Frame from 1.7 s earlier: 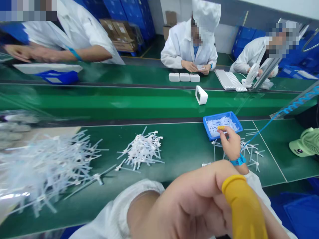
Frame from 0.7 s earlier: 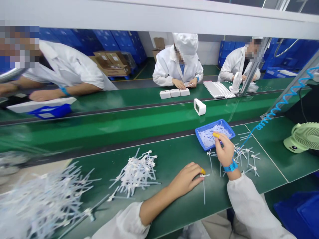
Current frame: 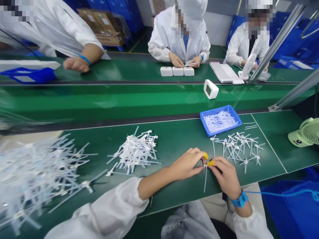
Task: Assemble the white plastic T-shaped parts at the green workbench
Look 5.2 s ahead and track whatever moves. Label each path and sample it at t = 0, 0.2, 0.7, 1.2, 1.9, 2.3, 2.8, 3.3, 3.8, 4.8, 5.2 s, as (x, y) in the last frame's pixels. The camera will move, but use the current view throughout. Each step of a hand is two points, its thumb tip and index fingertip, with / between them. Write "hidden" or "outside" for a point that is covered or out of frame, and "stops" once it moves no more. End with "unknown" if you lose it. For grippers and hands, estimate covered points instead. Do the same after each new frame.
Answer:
white T-shaped connector with tubing: (206, 166) (206, 168) (207, 168) (206, 168) (206, 168) (207, 169) (207, 168) (207, 169) (206, 167) (210, 162) (217, 165)
short translucent tube: (209, 165) (209, 166) (210, 166) (210, 166) (209, 167) hidden hidden hidden hidden (216, 160) (212, 164)
left hand: (202, 167)/(204, 163) (203, 168)/(205, 162) (205, 168)/(204, 164) (206, 168)/(204, 164) (207, 168)/(204, 163) (207, 168)/(205, 162) (207, 168)/(206, 162) (207, 169)/(204, 162) (207, 169)/(206, 161) (209, 162)/(207, 160) (216, 164)/(215, 166)
right hand: (211, 165)/(206, 168) (210, 167)/(206, 166) (212, 167)/(210, 167) (211, 166)/(209, 166) (210, 167)/(211, 168) (210, 166)/(209, 169) (209, 166)/(206, 169) (208, 166)/(208, 171) (209, 166)/(209, 170) (223, 164)/(218, 161) (221, 163)/(217, 162)

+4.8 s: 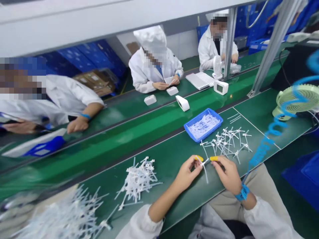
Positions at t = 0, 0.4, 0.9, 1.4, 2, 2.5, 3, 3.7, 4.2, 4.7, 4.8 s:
white T-shaped connector with tubing: (204, 165) (212, 165) (215, 163) (213, 161) (210, 147) hidden hidden hidden hidden hidden hidden
white T-shaped connector with tubing: hidden hidden hidden hidden hidden hidden hidden hidden (151, 157) (168, 165) (165, 164)
left hand: (202, 164)/(202, 164) (210, 164)/(209, 167) (213, 163)/(213, 164) (213, 161)/(210, 164) (206, 150)/(205, 149) (156, 158)/(148, 149) (134, 172)/(138, 162) (137, 162)/(140, 158) (146, 158)/(147, 152) (164, 162)/(166, 162) (159, 163)/(165, 160)
right hand: (214, 162)/(210, 161) (213, 162)/(211, 162) (215, 161)/(212, 160) (215, 160)/(213, 164) (223, 153)/(216, 156) (220, 157)/(215, 160) stops

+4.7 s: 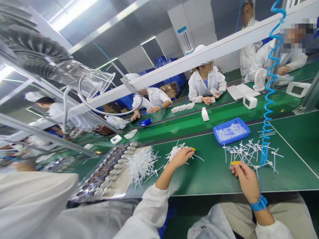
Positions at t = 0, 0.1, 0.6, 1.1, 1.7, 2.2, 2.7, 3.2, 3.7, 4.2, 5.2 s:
white T-shaped connector with tubing: (194, 155) (193, 153) (202, 158) (216, 164) (209, 160) (212, 158) (214, 159) (212, 158) (212, 157) (210, 154) (212, 154)
white T-shaped connector with tubing: (190, 156) (190, 155) (203, 159) (221, 165) (215, 168) (212, 172) (210, 176) stops
left hand: (192, 151)/(193, 152) (189, 150)/(193, 150) (200, 157)/(202, 158) (217, 166)/(217, 165) (208, 160)/(208, 161) (211, 159)/(210, 160) (213, 161)/(213, 160) (213, 161)/(213, 161) (211, 158)/(213, 159) (209, 155)/(211, 155) (210, 155)/(212, 155)
right hand: (235, 164)/(231, 166) (235, 164)/(232, 166) (235, 164)/(231, 166) (225, 171)/(220, 173) (226, 171)/(221, 174) (225, 174)/(221, 176) unknown

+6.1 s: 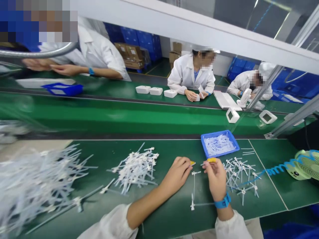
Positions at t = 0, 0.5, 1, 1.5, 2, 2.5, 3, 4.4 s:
short translucent tube: (203, 165) (203, 172) (199, 176) (199, 176) (198, 177) hidden hidden (201, 171)
left hand: (191, 167)/(194, 167) (193, 176)/(193, 174) (194, 178)/(194, 177) (195, 177)/(193, 176) stops
right hand: (205, 163)/(205, 163) (206, 172)/(205, 171) (199, 177)/(199, 178) (200, 176)/(198, 175) (199, 176)/(198, 176) (199, 177)/(197, 178) (199, 175)/(198, 180) (207, 176)/(201, 173)

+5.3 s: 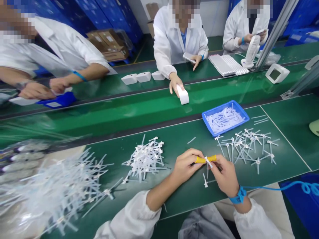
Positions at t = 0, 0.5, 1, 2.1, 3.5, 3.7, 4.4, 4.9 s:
white T-shaped connector with tubing: (207, 161) (207, 160) (235, 144) hidden hidden hidden hidden hidden
white T-shaped connector with tubing: (206, 183) (206, 183) (206, 183) (206, 183) (210, 169) (212, 167) (211, 168) (210, 170)
short translucent tube: (209, 165) (211, 160) (241, 145) hidden hidden hidden hidden hidden
short translucent tube: (191, 140) (191, 140) (191, 140) (214, 164) (215, 168) stops
left hand: (204, 162)/(204, 163) (203, 160)/(205, 161) (193, 145)/(192, 138) (213, 174)/(214, 169) (211, 169)/(212, 169) (211, 168)/(212, 166) (213, 168)/(211, 165) (211, 168)/(210, 168)
right hand: (209, 162)/(207, 164) (208, 161)/(204, 160) (240, 146)/(234, 145) (221, 166)/(220, 167) (218, 169)/(217, 172) (216, 167)/(216, 169) (215, 166)/(215, 168) (214, 168)/(214, 171)

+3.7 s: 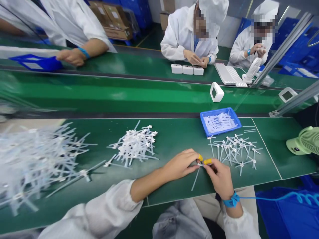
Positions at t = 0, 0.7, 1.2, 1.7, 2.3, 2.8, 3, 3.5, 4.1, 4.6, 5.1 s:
short translucent tube: (203, 165) (203, 165) (203, 165) (203, 166) (203, 166) (203, 167) (204, 167) hidden hidden (206, 161) (191, 163)
right hand: (204, 165)/(204, 167) (203, 165)/(203, 166) (202, 166)/(202, 169) (203, 165)/(203, 169) (202, 166)/(204, 169) (203, 167)/(201, 169) (202, 168)/(201, 169) (201, 166)/(203, 173) (200, 165)/(202, 171) (212, 166)/(211, 162) (203, 169)/(203, 166)

